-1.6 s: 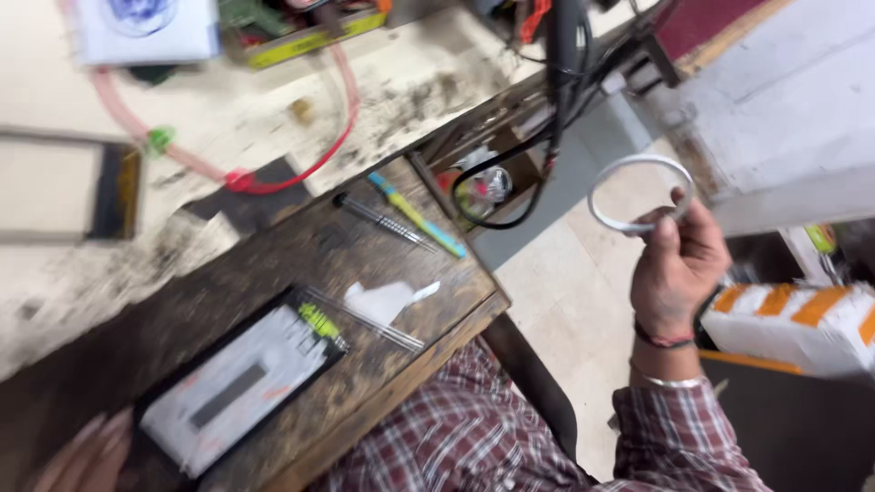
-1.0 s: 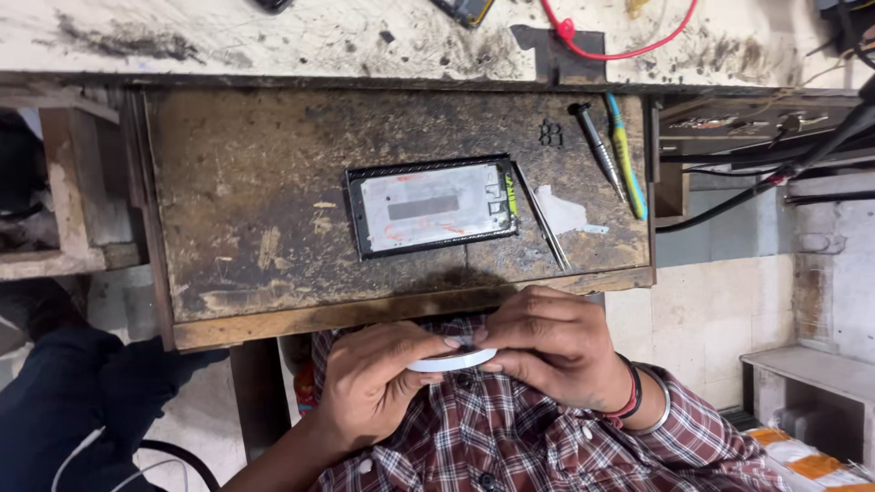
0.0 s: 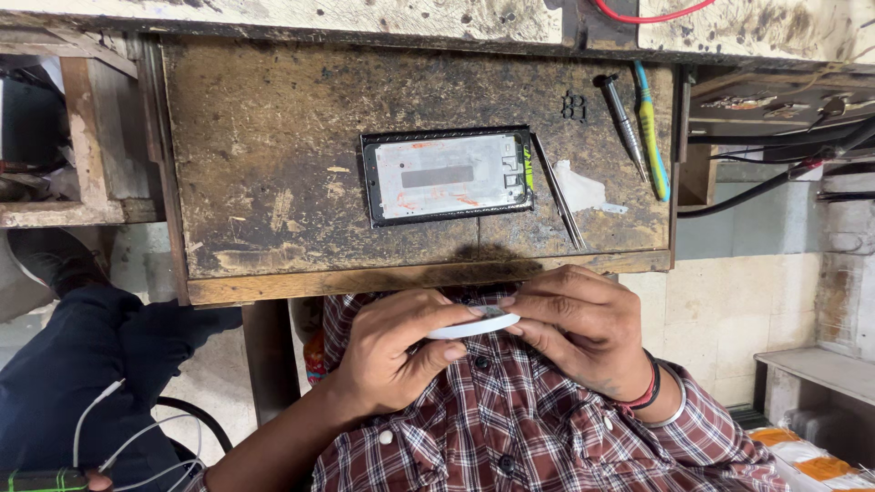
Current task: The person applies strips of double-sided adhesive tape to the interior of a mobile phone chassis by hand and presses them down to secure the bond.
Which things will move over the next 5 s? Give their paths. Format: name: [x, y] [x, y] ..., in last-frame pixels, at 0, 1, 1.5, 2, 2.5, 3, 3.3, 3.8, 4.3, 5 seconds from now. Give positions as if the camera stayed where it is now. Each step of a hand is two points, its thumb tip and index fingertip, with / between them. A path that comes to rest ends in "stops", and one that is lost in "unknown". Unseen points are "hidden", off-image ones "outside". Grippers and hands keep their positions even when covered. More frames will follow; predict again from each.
roll of white double-sided tape: [473, 325] [468, 331] [477, 314] [473, 314] [464, 310] [447, 301] [443, 295] [461, 307] [459, 303] [452, 308]
left hand: [467, 349]/[473, 312] [425, 337]/[451, 318] [474, 332]/[473, 307] [435, 312]/[457, 300] [411, 292]/[438, 289] [385, 272]/[413, 268] [387, 261]/[415, 261] [458, 306]/[461, 299] [426, 293]/[444, 295] [437, 289]/[448, 295]
right hand: [509, 327]/[510, 303] [514, 354]/[506, 323] [507, 356]/[494, 328] [517, 346]/[485, 321] [517, 342]/[484, 321] [502, 337]/[477, 319] [496, 332]/[479, 317] [509, 332]/[487, 313] [510, 337]/[483, 310] [497, 342]/[498, 331]

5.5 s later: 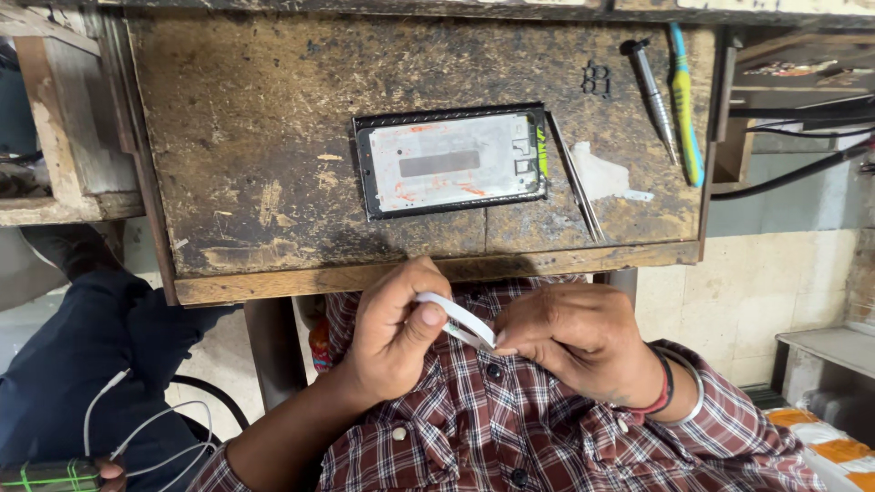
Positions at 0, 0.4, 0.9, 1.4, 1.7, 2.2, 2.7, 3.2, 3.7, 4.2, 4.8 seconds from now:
roll of white double-sided tape: [454, 318] [451, 315] [496, 285] [460, 266] [427, 256] [402, 254] [395, 262] [402, 273] [406, 266] stops
strip of double-sided tape: hidden hidden hidden [526, 282] [523, 289] [520, 269] [508, 271] [485, 287] [483, 285] [484, 280] hidden
left hand: [439, 309]/[445, 308] [454, 321]/[447, 275] [489, 346]/[493, 326] [493, 350]/[494, 298] [480, 310]/[472, 272] [455, 293]/[440, 267] [445, 291]/[435, 272] [468, 313]/[459, 289] [467, 314]/[466, 269] [463, 313]/[461, 264] [460, 321]/[467, 275]
right hand: [506, 352]/[507, 340] [514, 355]/[517, 345] [564, 304]/[574, 306] [562, 285]/[589, 276] [588, 288]/[623, 280] [605, 267]/[639, 267] [580, 267]/[608, 268] [505, 314]/[504, 276] [486, 292]/[493, 272] [487, 286]/[502, 267] [484, 292]/[488, 264]

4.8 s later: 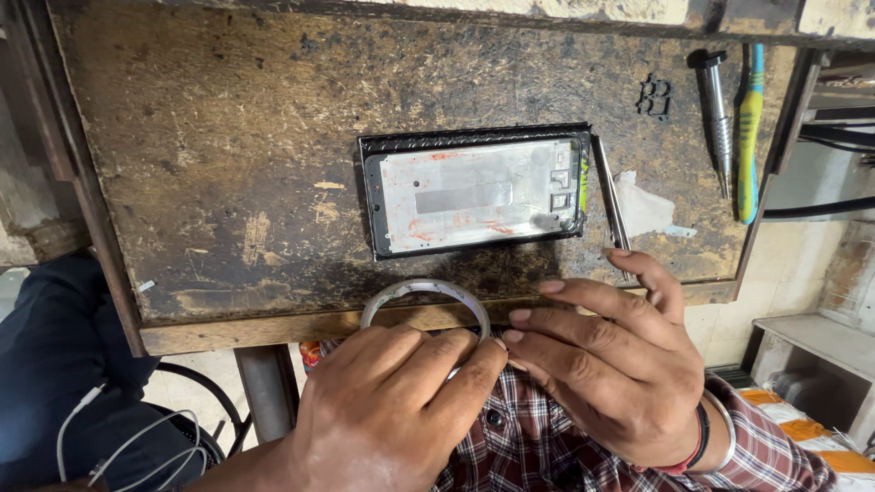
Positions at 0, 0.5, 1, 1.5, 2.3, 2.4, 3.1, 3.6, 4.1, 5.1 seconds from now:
roll of white double-sided tape: [425, 338] [431, 339] [443, 343] [449, 340] [265, 300] [255, 295] [250, 202] stops
strip of double-sided tape: hidden hidden hidden hidden [578, 329] [578, 330] [514, 340] [523, 320] [497, 282] [477, 223]
left hand: [480, 399]/[490, 344] [479, 408]/[497, 355] [514, 398]/[514, 370] [508, 395]/[510, 367] [333, 331]/[316, 303] [332, 338]/[305, 289] [489, 377]/[470, 329] [469, 330]/[453, 329] [442, 294]/[420, 290] [427, 235]/[400, 237]
right hand: [507, 359]/[516, 332] [519, 359]/[524, 349] [527, 387]/[532, 369] [541, 383]/[539, 362] [581, 336]/[594, 324] [583, 337]/[597, 326] [527, 351]/[540, 286] [538, 339]/[547, 278] [566, 281]/[570, 263] [528, 226]/[548, 223]

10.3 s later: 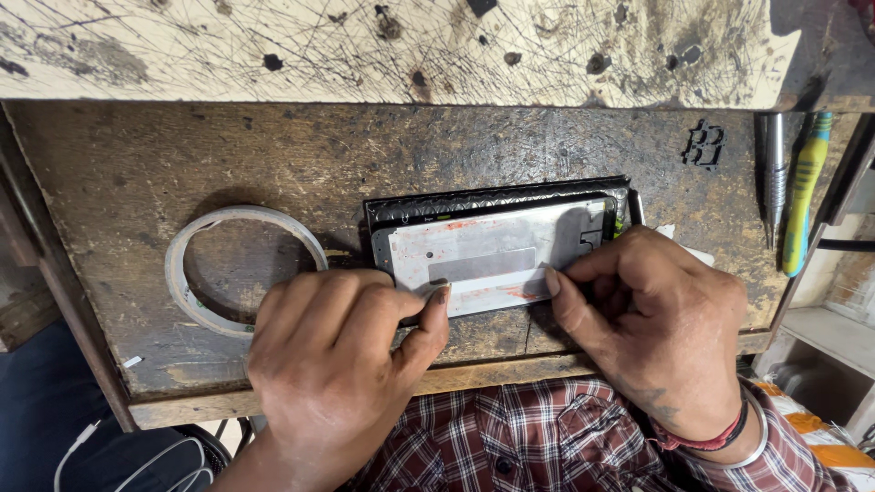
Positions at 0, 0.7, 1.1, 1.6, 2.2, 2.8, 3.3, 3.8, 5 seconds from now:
roll of white double-sided tape: [247, 271] [247, 271] [247, 271] [247, 271] [247, 271] [247, 271] [247, 271] [255, 265] [354, 483]
left hand: [445, 304]/[406, 313] [424, 294]/[400, 297] [465, 341]/[456, 295] [457, 352]/[432, 287] [442, 350]/[411, 297] [458, 348]/[432, 293] [460, 351]/[438, 298] [293, 334]/[263, 307] [427, 468]/[411, 430]
right hand: [551, 278]/[581, 279] [566, 267]/[607, 267] [562, 322]/[575, 286] [555, 314]/[555, 268] [568, 315]/[568, 272] [579, 311]/[569, 267] [550, 320]/[537, 280] [646, 303]/[644, 265] [517, 398]/[524, 381]

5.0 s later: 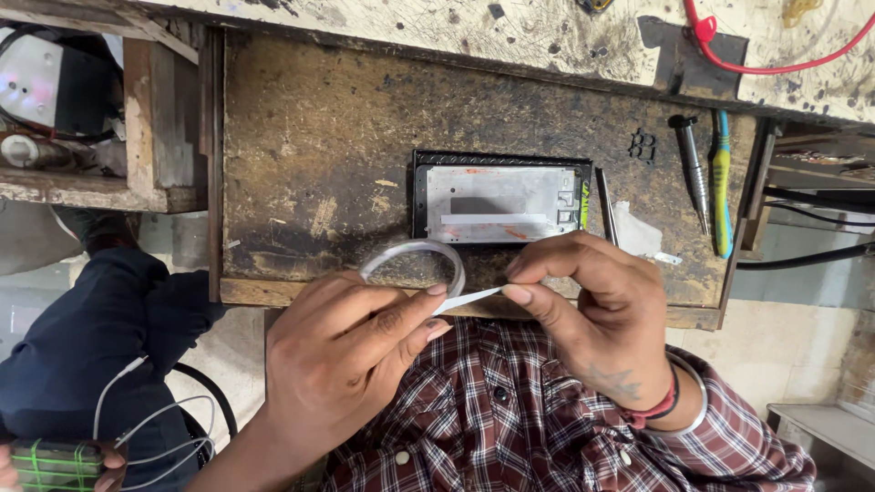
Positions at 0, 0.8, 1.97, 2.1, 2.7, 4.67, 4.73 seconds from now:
roll of white double-sided tape: [410, 277] [370, 282] [390, 276] [404, 280] [410, 281] hidden hidden
strip of double-sided tape: [468, 298] [504, 278] [531, 271] [539, 270] [564, 271] hidden hidden
left hand: [446, 337]/[440, 287] [433, 318]/[423, 300] [470, 321]/[461, 302] [477, 322]/[475, 302] [496, 331]/[499, 295] unknown
right hand: [515, 292]/[520, 281] [578, 276]/[581, 252] [573, 303]/[592, 274] [515, 313]/[528, 294] [507, 311]/[515, 294] [603, 189]/[597, 140] [599, 210]/[616, 152]

